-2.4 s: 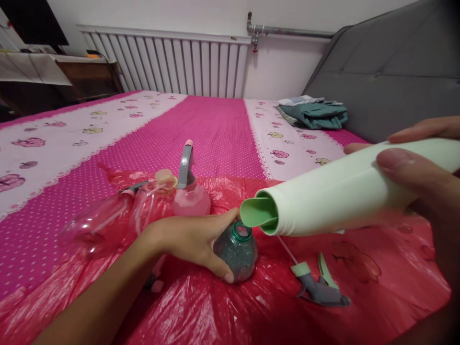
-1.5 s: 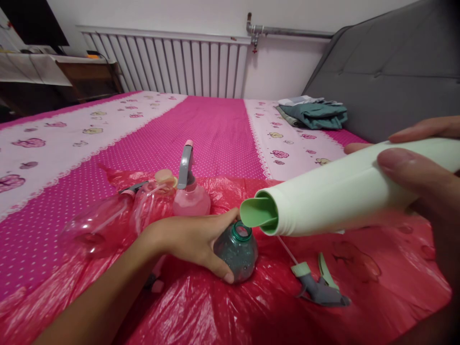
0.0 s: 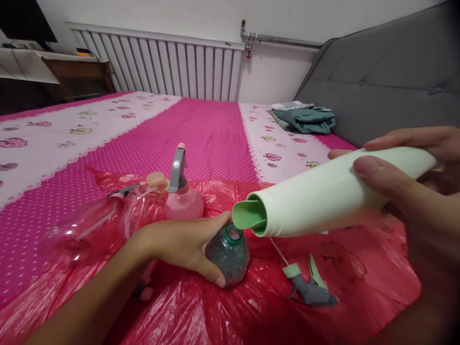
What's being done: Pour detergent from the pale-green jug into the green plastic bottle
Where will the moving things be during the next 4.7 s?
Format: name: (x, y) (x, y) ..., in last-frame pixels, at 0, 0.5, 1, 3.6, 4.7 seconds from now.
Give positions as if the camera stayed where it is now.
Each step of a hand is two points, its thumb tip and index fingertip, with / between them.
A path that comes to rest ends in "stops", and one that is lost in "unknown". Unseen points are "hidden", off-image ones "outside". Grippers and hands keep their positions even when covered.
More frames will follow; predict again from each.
pale-green detergent jug: (334, 195) hidden hidden hidden (350, 189)
left hand: (220, 295)/(249, 216) (222, 297)/(247, 228) (221, 294)/(238, 230) (222, 296)/(240, 226) (225, 289)/(240, 239)

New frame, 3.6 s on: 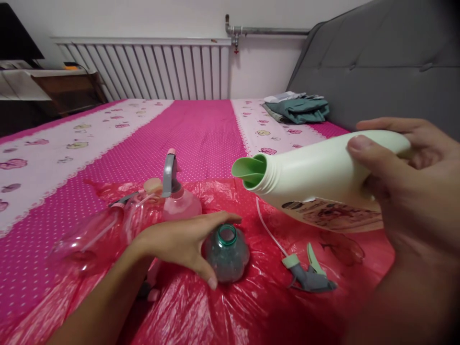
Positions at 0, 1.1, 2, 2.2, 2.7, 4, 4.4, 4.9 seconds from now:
pale-green detergent jug: hidden (335, 178) (325, 182) (325, 183) (326, 181) (328, 181) (329, 184) (309, 190)
left hand: (222, 292)/(238, 223) (225, 285)/(238, 236) (226, 293)/(231, 253) (225, 291)/(231, 253) (226, 291)/(232, 248) (226, 287)/(231, 247) (225, 288)/(234, 249) (225, 294)/(249, 234)

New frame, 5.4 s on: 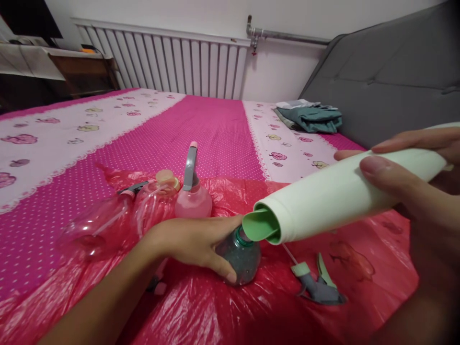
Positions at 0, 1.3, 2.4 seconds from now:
pale-green detergent jug: (343, 196) (352, 185) (353, 184)
right hand: (361, 162)/(369, 149) (369, 166)/(381, 142) (359, 166)/(377, 141)

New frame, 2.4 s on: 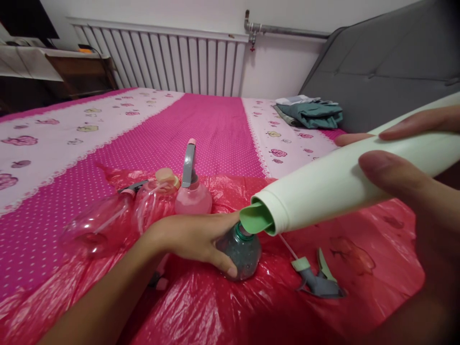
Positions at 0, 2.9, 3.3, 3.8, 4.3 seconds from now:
pale-green detergent jug: (351, 177) (358, 170) (358, 176) (348, 181) (342, 187)
right hand: (356, 159)/(375, 133) (365, 162)/(385, 130) (352, 163)/(375, 133) (346, 159)/(363, 135) (346, 157)/(360, 140)

